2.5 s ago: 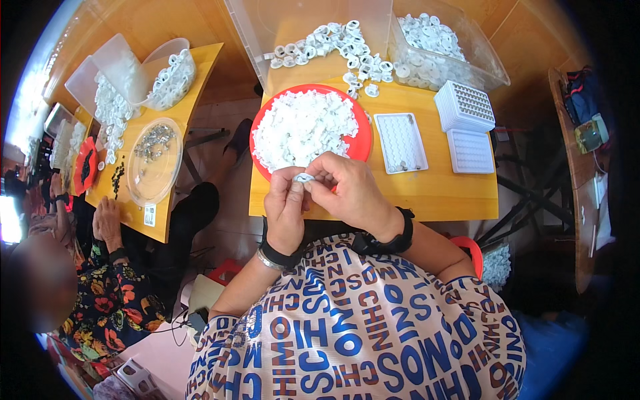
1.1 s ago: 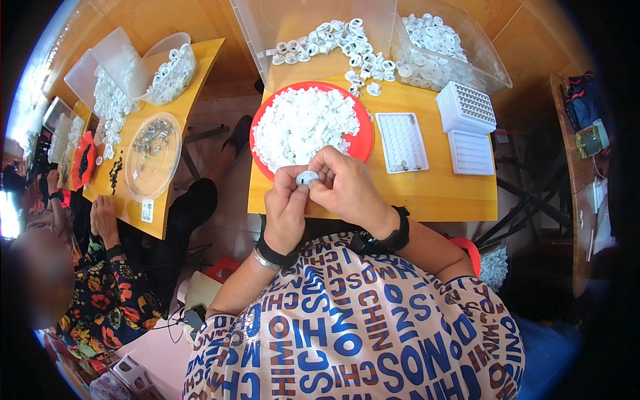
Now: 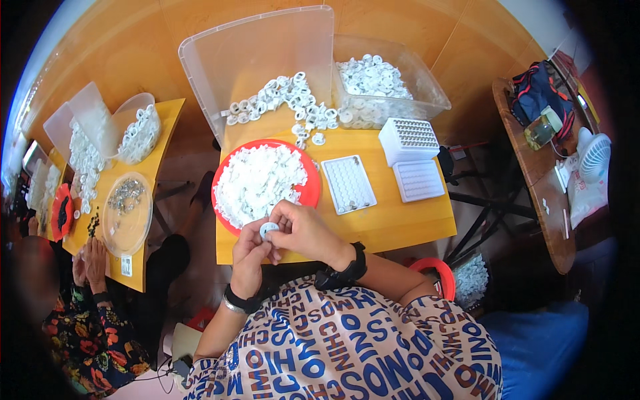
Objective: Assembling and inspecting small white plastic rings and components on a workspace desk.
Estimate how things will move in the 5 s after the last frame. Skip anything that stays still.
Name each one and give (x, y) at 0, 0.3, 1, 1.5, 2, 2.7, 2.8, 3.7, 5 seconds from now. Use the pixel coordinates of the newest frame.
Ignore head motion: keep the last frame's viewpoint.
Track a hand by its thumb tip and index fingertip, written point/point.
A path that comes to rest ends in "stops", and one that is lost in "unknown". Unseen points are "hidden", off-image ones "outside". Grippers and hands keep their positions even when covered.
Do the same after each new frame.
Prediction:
white plastic ring with square socket: (318, 139) (318, 139) (318, 139) (318, 129) (301, 174) (274, 227) (274, 227) (274, 229) (259, 229)
left hand: (267, 246)/(270, 223) (269, 246)/(271, 223) (263, 246)/(266, 223) (266, 249)/(272, 233) (275, 235)/(272, 208) (280, 238)/(273, 215) (281, 237)/(272, 220) (273, 233)/(270, 226) (247, 231)/(256, 224)
right hand: (270, 233)/(275, 225) (272, 231)/(277, 223) (369, 90)/(366, 85) (315, 137)/(319, 128) (311, 161)/(297, 162) (285, 207)/(274, 217) (284, 206)/(273, 218) (281, 222)/(278, 223) (361, 156)/(362, 156)

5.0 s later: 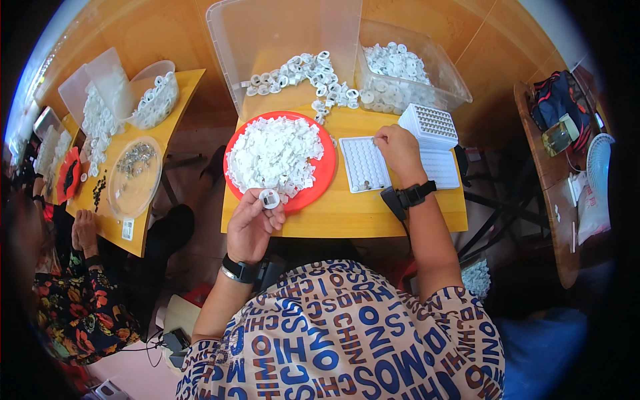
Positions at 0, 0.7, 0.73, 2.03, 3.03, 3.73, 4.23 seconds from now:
white plastic ring with square socket: (269, 199) (272, 204) (272, 204) (282, 211) (277, 208) (283, 209) (287, 212)
left hand: (256, 200)/(267, 194) (258, 204)/(272, 199) (258, 204)/(272, 200) (268, 210)/(280, 207) (263, 207)/(276, 202) (270, 208)/(280, 205) (275, 208)/(283, 206)
right hand: (379, 140)/(380, 140) (345, 150)/(346, 147) (334, 156)/(336, 151) (300, 203)/(305, 202) (372, 181)/(371, 176) (299, 206)/(298, 202) (300, 207)/(302, 203)

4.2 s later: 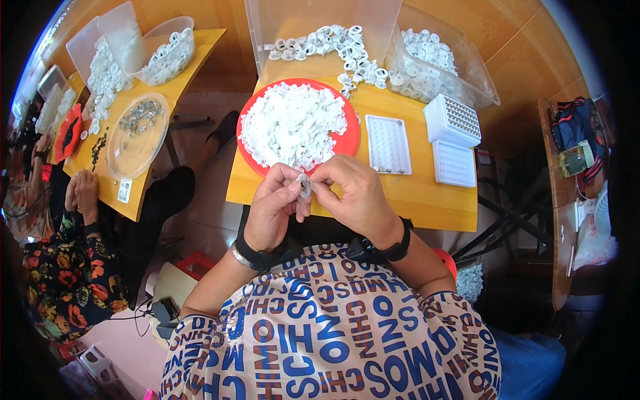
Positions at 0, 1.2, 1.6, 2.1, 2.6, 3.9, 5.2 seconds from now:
right hand: (319, 182)/(323, 179) (318, 196)/(323, 193) (314, 190)/(316, 187) (309, 189)/(308, 184) (306, 190)/(312, 185) (306, 184)/(307, 180) (308, 178)/(308, 179)

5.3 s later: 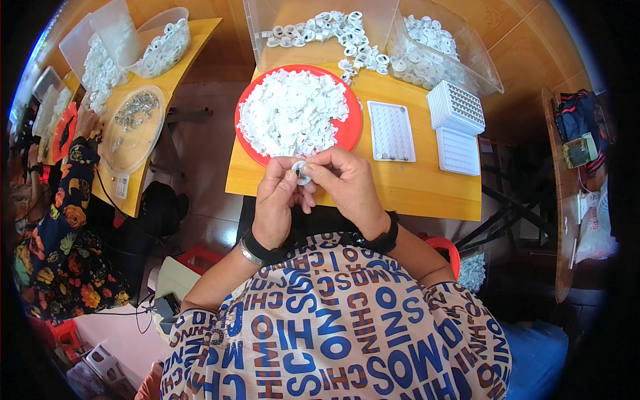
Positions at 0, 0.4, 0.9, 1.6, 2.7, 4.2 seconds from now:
white plastic ring with square socket: (302, 172) (297, 170) (299, 171) (300, 176) (300, 176) (300, 130)
left hand: (289, 170)/(302, 167) (282, 166)/(297, 166) (288, 167)/(298, 167) (289, 169)/(296, 171) (288, 170)/(299, 170) (289, 121)/(293, 125)
right hand: (309, 166)/(309, 169) (309, 171)/(310, 165) (313, 173)/(315, 170) (307, 175)/(310, 173) (308, 169)/(308, 168) (311, 127)/(302, 125)

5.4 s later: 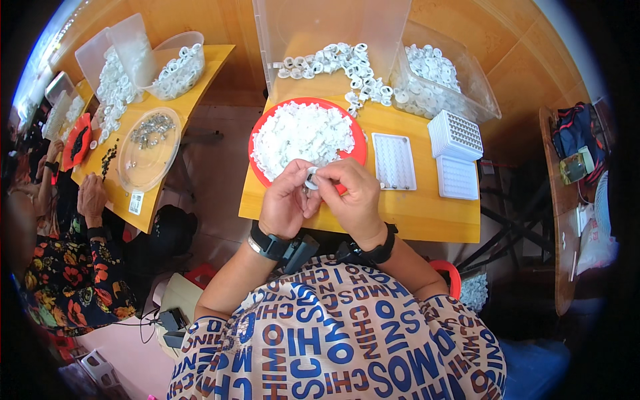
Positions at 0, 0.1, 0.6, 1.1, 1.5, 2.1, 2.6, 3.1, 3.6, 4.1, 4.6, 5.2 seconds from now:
white plastic ring with square socket: (312, 178) (311, 179) (313, 185) (308, 186) (310, 186) (314, 188) (303, 174) (289, 161) (295, 169) (299, 180) (312, 190) (310, 188)
small metal button piece: hidden hidden hidden hidden hidden hidden (298, 199) (290, 188) (302, 187) (316, 185) (313, 188) (310, 187)
left hand: (298, 168)/(312, 172) (299, 167)/(312, 172) (301, 174)/(313, 179) (299, 174)/(304, 178) (301, 176)/(306, 180) (304, 178)/(309, 183) (289, 166)/(300, 172) (273, 156)/(284, 153) (280, 165)/(291, 160) (283, 177)/(293, 175) (300, 183)/(309, 182) (298, 182)/(307, 181)
right hand: (323, 177)/(324, 172) (321, 178)/(323, 175) (314, 186)/(316, 175) (317, 186)/(320, 182) (321, 186)/(326, 185) (317, 187)/(322, 185) (323, 178)/(325, 174) (309, 192)/(305, 187) (303, 197)/(300, 190) (324, 185)/(325, 180) (326, 185)/(328, 179) (323, 190)/(325, 185)

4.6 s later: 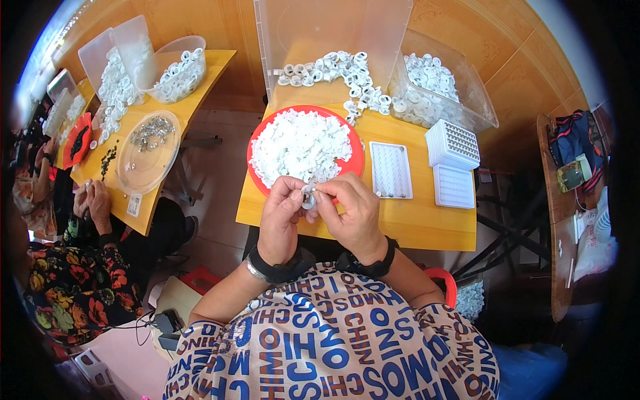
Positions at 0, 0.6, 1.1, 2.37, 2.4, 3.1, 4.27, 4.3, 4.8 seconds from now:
left hand: (297, 190)/(305, 190) (295, 189)/(304, 188) (298, 193)/(305, 194) (296, 189)/(303, 189) (296, 190)/(303, 189) (297, 190)/(307, 189) (303, 199)/(311, 197) (305, 200)/(312, 198) (311, 205)/(318, 192)
right hand: (322, 193)/(325, 187) (319, 197)/(321, 193) (318, 200)/(318, 194) (318, 197)/(321, 194) (317, 197)/(320, 194) (314, 199)/(318, 196) (312, 202)/(313, 194) (312, 202)/(313, 193) (318, 196)/(320, 192)

